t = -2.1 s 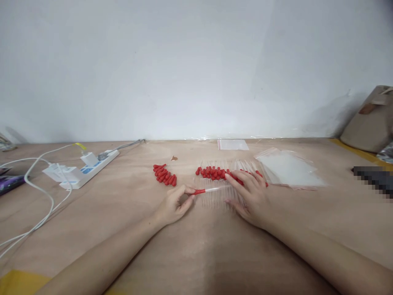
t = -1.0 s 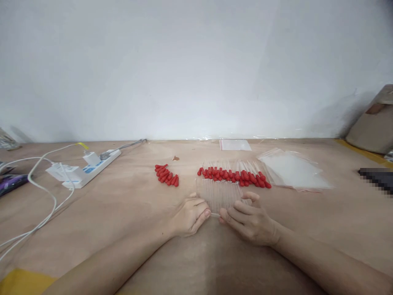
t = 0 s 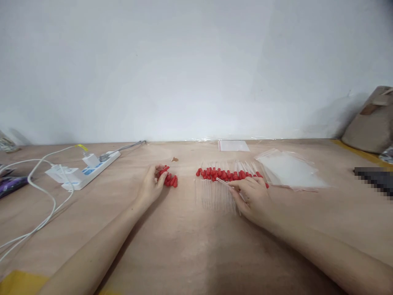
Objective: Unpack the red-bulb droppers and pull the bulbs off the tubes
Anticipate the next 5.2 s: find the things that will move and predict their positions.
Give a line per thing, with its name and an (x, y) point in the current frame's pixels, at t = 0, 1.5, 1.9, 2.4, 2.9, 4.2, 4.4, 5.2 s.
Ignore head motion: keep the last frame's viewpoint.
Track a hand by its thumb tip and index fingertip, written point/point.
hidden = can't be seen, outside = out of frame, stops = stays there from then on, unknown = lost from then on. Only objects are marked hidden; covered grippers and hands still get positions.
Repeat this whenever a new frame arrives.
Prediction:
red rubber bulb: (198, 172) (199, 172) (198, 168) (195, 193) (196, 202) (160, 172) (162, 174) hidden
clear dropper tube: hidden hidden (204, 160) (215, 191) (211, 203) (220, 184) (220, 186) hidden
left hand: (165, 172)/(163, 168) (202, 172)/(194, 174) (203, 169)/(196, 174) (191, 196)/(191, 195) (202, 204)/(200, 202) (164, 173)/(163, 171) (168, 174)/(169, 173) (166, 176)/(167, 174)
right hand: (234, 189)/(228, 189) (226, 196)/(229, 197) (230, 196)/(230, 197) (218, 199)/(213, 184) (213, 202)/(212, 205) (224, 185)/(220, 184) (222, 187)/(218, 188) (206, 213)/(210, 195)

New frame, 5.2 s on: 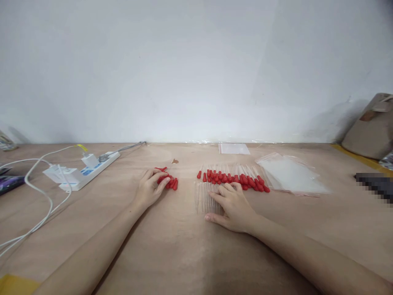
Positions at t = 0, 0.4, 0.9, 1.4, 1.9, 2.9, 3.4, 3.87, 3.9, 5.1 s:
red rubber bulb: (199, 175) (199, 175) (193, 169) (200, 196) (203, 202) (200, 212) (165, 173) (166, 176) (166, 176) hidden
clear dropper tube: hidden hidden (197, 158) (217, 198) (218, 202) (215, 214) (232, 188) (229, 199) (228, 199) hidden
left hand: (167, 178)/(168, 175) (198, 171)/(193, 175) (193, 170)/(190, 174) (198, 198)/(194, 201) (207, 205)/(208, 197) (203, 212)/(200, 211) (168, 172)/(171, 169) (172, 176)/(170, 176) (172, 176)/(170, 176) (209, 171)/(203, 173)
right hand: (207, 217)/(211, 198) (211, 212)/(214, 203) (221, 198)/(219, 188) (218, 202)/(215, 191) (216, 201)/(217, 201) (220, 212)/(216, 215) (233, 192)/(227, 187) (226, 196)/(226, 198) (225, 197)/(225, 198) (222, 201)/(218, 195)

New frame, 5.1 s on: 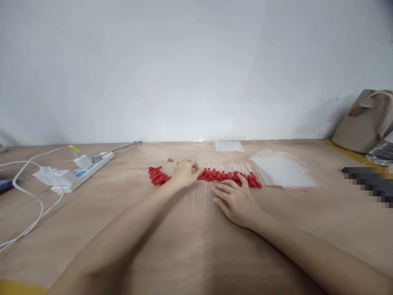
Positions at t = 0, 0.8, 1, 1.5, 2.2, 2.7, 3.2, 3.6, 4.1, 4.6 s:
red rubber bulb: (198, 173) (194, 195) (198, 203) (200, 209) (197, 218) (149, 166) (149, 166) (146, 166) hidden hidden
clear dropper tube: hidden (212, 190) (217, 201) (213, 209) (212, 218) (245, 191) (244, 201) hidden hidden hidden
left hand: (203, 169)/(197, 171) (195, 197)/(190, 197) (200, 204)/(195, 203) (204, 210)/(203, 209) (199, 217)/(195, 220) (155, 167)/(155, 161) (156, 167)/(154, 166) (154, 162)/(151, 164) (209, 180)/(212, 172) (209, 177)/(212, 172)
right hand: (215, 198)/(212, 192) (226, 190)/(226, 174) (219, 205)/(215, 193) (214, 210)/(212, 210) (221, 218)/(213, 220) (252, 196)/(245, 190) (246, 202)/(242, 197) (239, 207)/(237, 195) (245, 224)/(236, 193) (238, 215)/(230, 191)

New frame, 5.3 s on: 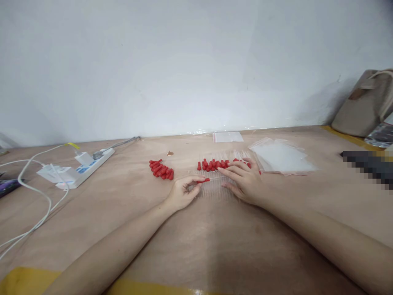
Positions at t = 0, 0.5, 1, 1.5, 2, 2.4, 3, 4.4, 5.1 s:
red rubber bulb: (203, 180) (207, 183) (204, 189) (203, 194) (190, 184) (174, 163) (174, 174) hidden (182, 173)
clear dropper tube: (220, 178) (220, 185) (218, 191) (218, 194) (224, 187) (240, 178) (238, 187) hidden hidden
red rubber bulb: hidden hidden hidden hidden hidden hidden hidden (206, 159) (208, 183)
clear dropper tube: hidden hidden hidden hidden hidden hidden hidden (216, 153) (224, 183)
left hand: (201, 185)/(205, 180) (211, 189)/(214, 181) (206, 186)/(203, 196) (207, 188)/(199, 205) (194, 176)/(186, 193) (172, 169)/(178, 157) (179, 178)/(178, 173) (206, 162)/(207, 161) (203, 187)/(208, 182)
right hand: (224, 183)/(219, 171) (220, 184)/(217, 184) (220, 190)/(214, 191) (227, 195)/(209, 200) (237, 188)/(222, 190) (245, 177)/(241, 176) (237, 181)/(238, 180) (240, 170)/(238, 170) (224, 183)/(223, 183)

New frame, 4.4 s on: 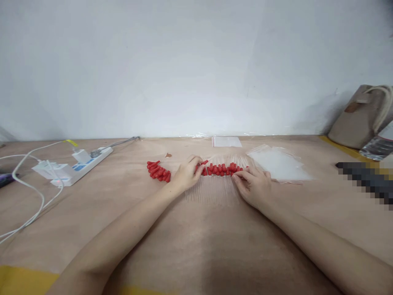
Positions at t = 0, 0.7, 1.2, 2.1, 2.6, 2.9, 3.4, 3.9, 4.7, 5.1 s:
red rubber bulb: (203, 163) (204, 187) (202, 194) (166, 164) (168, 172) hidden hidden hidden hidden hidden
clear dropper tube: (214, 157) (220, 188) (216, 196) (240, 177) (241, 190) hidden hidden hidden hidden hidden
red rubber bulb: (196, 169) (196, 169) (196, 169) (196, 169) (196, 169) (196, 169) (196, 169) (200, 162) (197, 188) (202, 200)
clear dropper tube: hidden hidden hidden hidden hidden hidden hidden hidden (215, 190) (216, 201)
left hand: (203, 166)/(205, 165) (199, 191)/(205, 186) (203, 193)/(202, 197) (167, 166)/(172, 157) (177, 180)/(173, 176) (182, 182)/(182, 176) (196, 176)/(194, 171) (202, 165)/(201, 163) (189, 192)/(194, 190) (205, 201)/(202, 203)
right hand: (236, 175)/(235, 175) (221, 188)/(219, 188) (214, 196)/(215, 197) (245, 180)/(239, 177) (242, 189)/(238, 186) (235, 199)/(233, 187) (236, 199)/(232, 186) (238, 195)/(234, 183) (214, 193)/(210, 187) (213, 202)/(215, 205)

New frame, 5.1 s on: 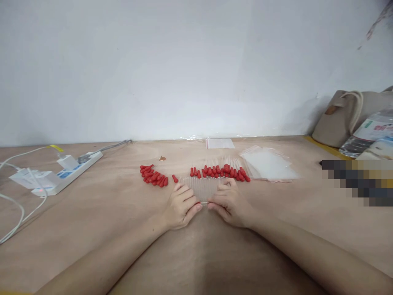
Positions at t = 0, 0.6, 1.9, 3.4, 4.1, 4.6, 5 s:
clear dropper tube: (211, 203) (212, 209) (210, 203) (232, 187) hidden hidden hidden
red rubber bulb: (192, 172) (192, 172) (192, 172) (192, 172) (183, 160) (200, 197) (203, 206)
clear dropper tube: hidden hidden hidden hidden (184, 148) (217, 198) (216, 207)
left hand: (200, 203)/(198, 206) (200, 200)/(185, 213) (197, 196)/(188, 213) (179, 173)/(178, 174) (183, 162)/(179, 164) (198, 200)/(201, 196) (204, 206)/(205, 207)
right hand: (208, 204)/(211, 207) (216, 209)/(211, 213) (219, 203)/(210, 201) (229, 195)/(228, 178) (232, 192)/(231, 176) (220, 205)/(215, 194) (216, 209)/(216, 210)

